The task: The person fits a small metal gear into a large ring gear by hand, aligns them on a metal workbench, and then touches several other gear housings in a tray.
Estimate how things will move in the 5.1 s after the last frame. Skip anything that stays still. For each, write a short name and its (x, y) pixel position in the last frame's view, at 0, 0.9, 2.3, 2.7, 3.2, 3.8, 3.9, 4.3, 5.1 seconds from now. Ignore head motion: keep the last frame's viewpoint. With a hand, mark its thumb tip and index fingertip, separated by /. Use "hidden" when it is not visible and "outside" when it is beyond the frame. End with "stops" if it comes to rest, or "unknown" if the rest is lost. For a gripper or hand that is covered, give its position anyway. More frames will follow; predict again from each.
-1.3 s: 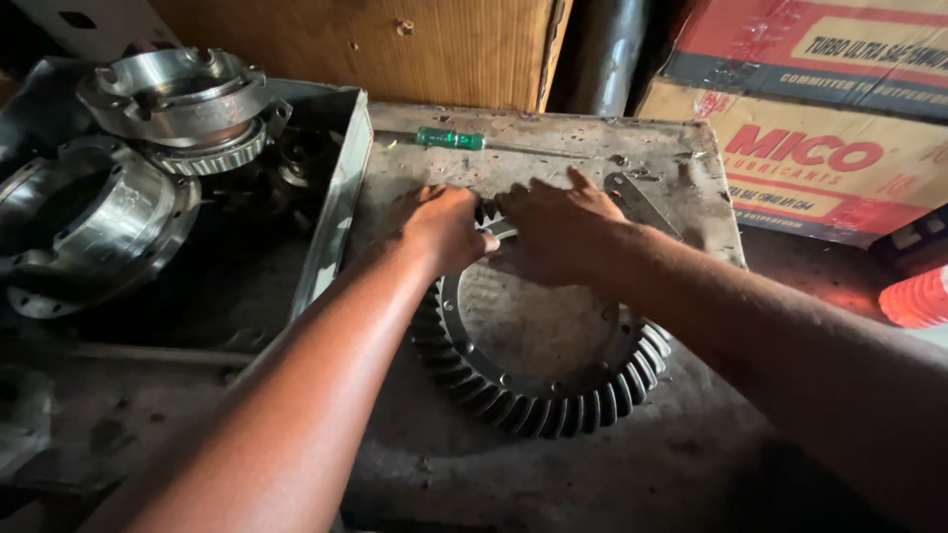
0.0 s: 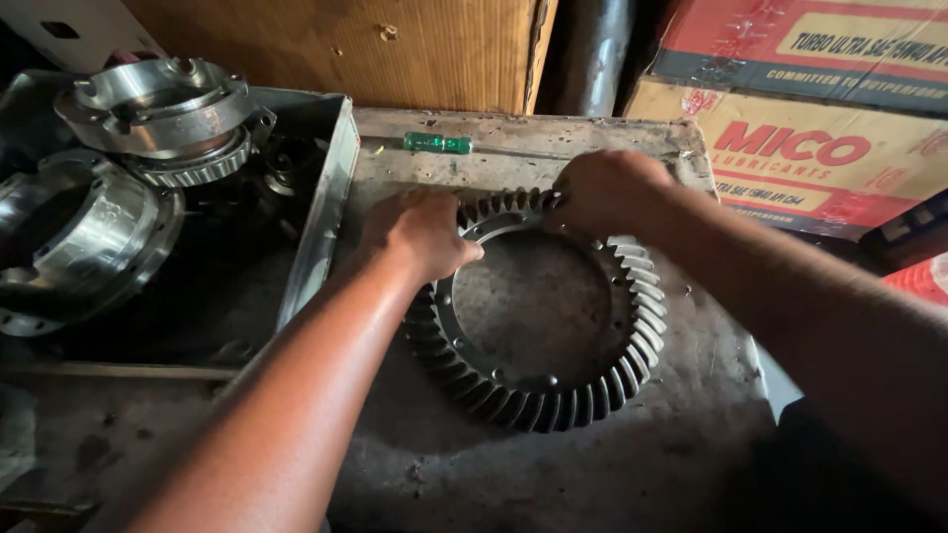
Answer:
left hand: (479, 251)/(448, 214) (475, 242)/(456, 220) (480, 249)/(452, 232) (481, 247)/(457, 227) (475, 250)/(445, 232) (479, 249)/(445, 228) (473, 250)/(440, 234) (476, 241)/(449, 226) (483, 254)/(452, 222)
right hand: (560, 212)/(573, 201) (506, 255)/(511, 187) (506, 252)/(522, 179) (504, 255)/(518, 185) (499, 267)/(513, 185) (504, 263)/(515, 190) (508, 258)/(521, 190) (509, 260)/(517, 185) (512, 250)/(520, 199)

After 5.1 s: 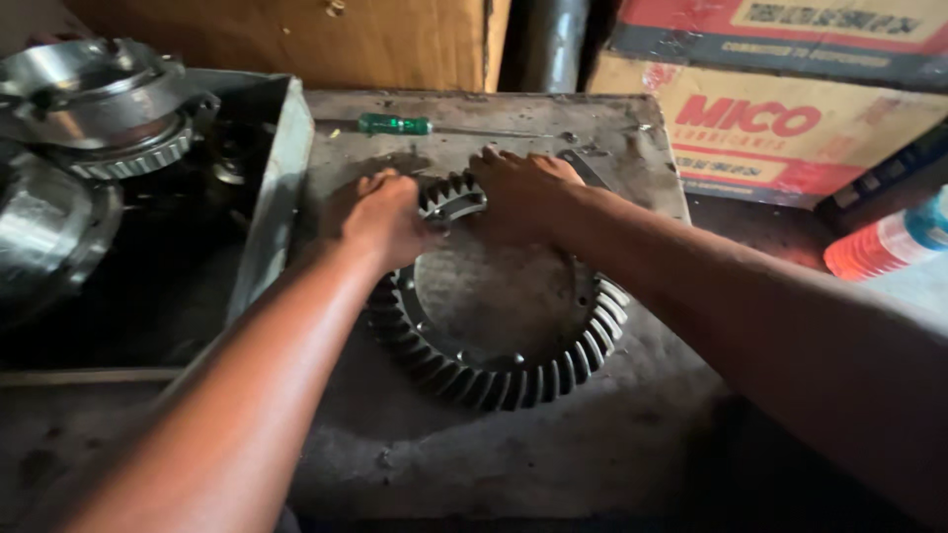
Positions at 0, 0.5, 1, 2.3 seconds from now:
right hand: (466, 233)/(473, 181) (462, 234)/(479, 192) (473, 235)/(477, 183) (457, 244)/(453, 167)

